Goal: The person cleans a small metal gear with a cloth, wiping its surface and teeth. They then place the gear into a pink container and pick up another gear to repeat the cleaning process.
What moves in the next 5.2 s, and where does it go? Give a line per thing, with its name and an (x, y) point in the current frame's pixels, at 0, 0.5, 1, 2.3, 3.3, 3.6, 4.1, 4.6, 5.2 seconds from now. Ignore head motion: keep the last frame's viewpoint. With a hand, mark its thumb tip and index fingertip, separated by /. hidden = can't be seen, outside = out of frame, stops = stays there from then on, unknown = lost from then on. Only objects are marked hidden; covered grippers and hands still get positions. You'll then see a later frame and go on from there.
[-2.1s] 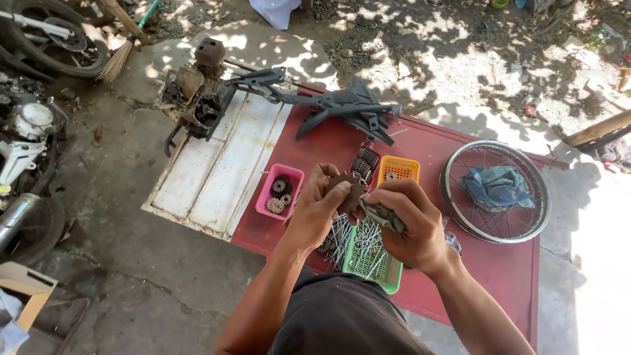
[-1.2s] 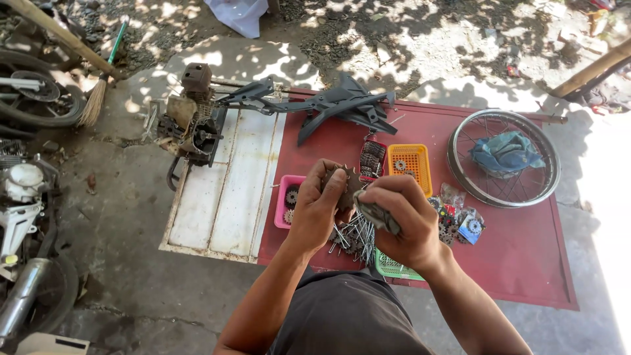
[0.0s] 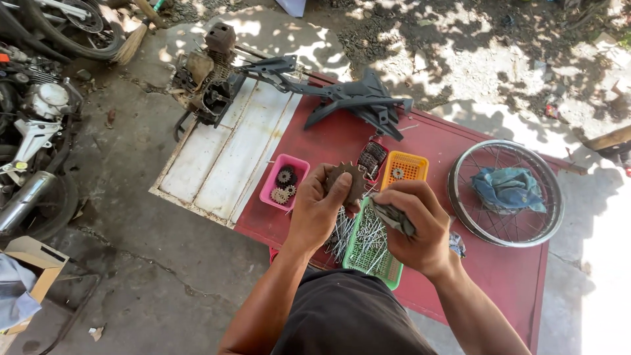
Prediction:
rusty brown metal gear: (346, 183) (320, 177) (310, 173) (330, 180) (329, 177) (353, 190) (340, 194) (317, 176) (324, 180)
grey-green cloth: (392, 216) (352, 199) (329, 209) (363, 211) (355, 207) (406, 226) (382, 208) (341, 209) (362, 208)
left hand: (345, 176)/(348, 177) (322, 166)/(330, 167) (313, 162)/(321, 165) (332, 166)/(339, 170) (332, 164)/(341, 164) (354, 178)/(356, 173) (337, 176)/(346, 174) (320, 166)/(323, 159) (327, 165)/(331, 164)
right hand: (383, 199)/(375, 198) (354, 188)/(342, 184) (336, 193)/(317, 185) (366, 199)/(347, 194) (363, 202)/(345, 185) (400, 209)/(389, 207) (387, 205)/(370, 195) (338, 192)/(327, 190) (359, 195)/(350, 190)

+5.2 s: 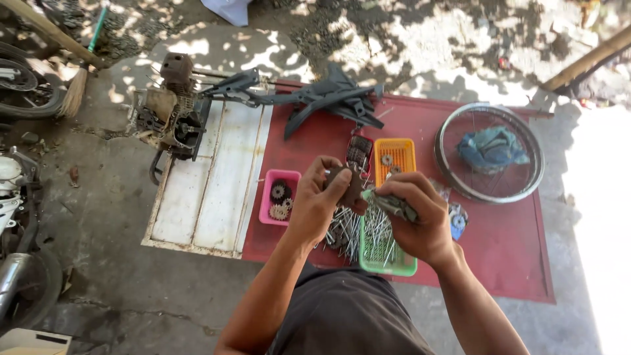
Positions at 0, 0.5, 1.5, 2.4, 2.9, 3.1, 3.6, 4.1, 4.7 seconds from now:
rusty brown metal gear: (344, 186) (367, 186) (317, 189) (365, 193) (360, 192) (336, 184) (337, 182) (347, 172) (328, 178)
grey-green cloth: (392, 205) (402, 200) (363, 224) (415, 207) (408, 216) (375, 206) (379, 214) (407, 204) (381, 189)
left hand: (344, 172)/(345, 169) (352, 171)/(363, 170) (321, 178)/(328, 168) (359, 180)/(357, 171) (362, 181)/(367, 179) (332, 169)/(347, 176) (343, 170)/(345, 175) (328, 163)/(344, 165) (335, 171)/(333, 167)
right hand: (385, 194)/(377, 192) (407, 192)/(387, 185) (363, 212)/(348, 206) (409, 198)/(400, 197) (403, 199)/(387, 202) (377, 195)/(363, 193) (371, 198)/(360, 198) (397, 190)/(385, 192) (382, 182)/(363, 178)

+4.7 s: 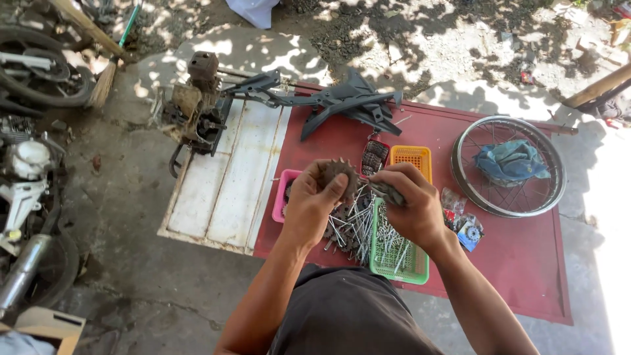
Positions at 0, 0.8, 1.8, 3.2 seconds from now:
rusty brown metal gear: (337, 180) (356, 179) (331, 181) (339, 187)
grey-green cloth: (387, 193) (400, 194) (377, 216) (400, 203)
left hand: (344, 174)/(342, 170) (355, 168)/(357, 162) (333, 172)/(331, 169) (338, 181)/(340, 177)
right hand: (389, 187)/(371, 182) (400, 190)/(385, 184) (374, 199)/(358, 199) (402, 212)/(388, 191)

